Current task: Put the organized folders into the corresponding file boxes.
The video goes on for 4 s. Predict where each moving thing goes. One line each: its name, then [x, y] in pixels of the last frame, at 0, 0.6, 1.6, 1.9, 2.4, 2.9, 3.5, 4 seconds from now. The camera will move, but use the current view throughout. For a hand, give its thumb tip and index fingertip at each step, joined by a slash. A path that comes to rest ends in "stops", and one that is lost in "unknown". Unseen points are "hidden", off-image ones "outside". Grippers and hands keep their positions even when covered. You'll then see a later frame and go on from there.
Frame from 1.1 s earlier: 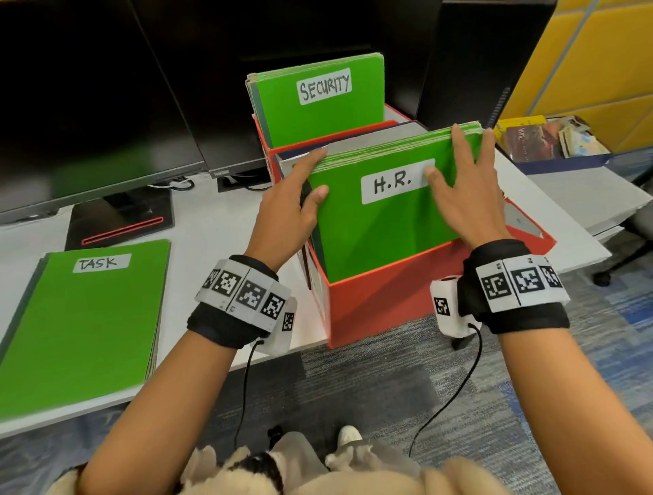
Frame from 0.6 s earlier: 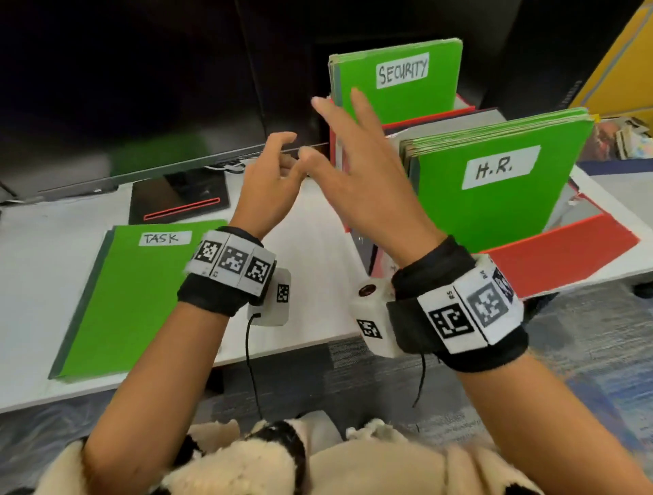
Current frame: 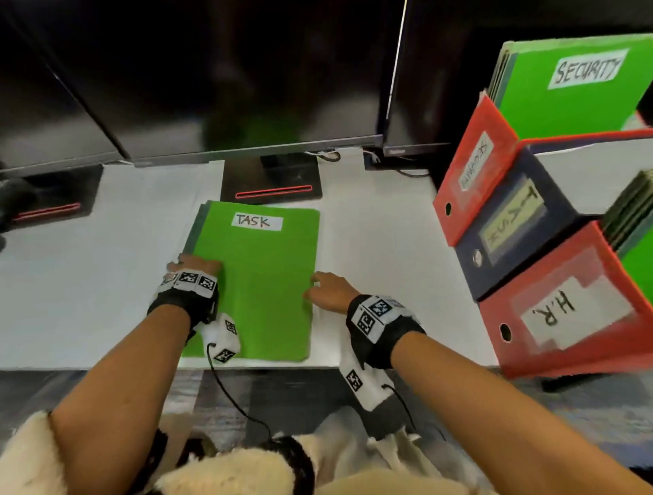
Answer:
stack of green folders labeled TASK: [255, 280] [320, 275] [404, 71] outside outside outside outside [631, 160]
left hand: [220, 267]/[186, 262] [268, 239]/[255, 259] [320, 87]/[283, 68] outside outside [596, 75]/[574, 61] [571, 126]/[574, 74] [552, 132]/[551, 91]
right hand: [309, 292]/[314, 285] [363, 255]/[390, 264] [493, 90]/[572, 60] outside unknown

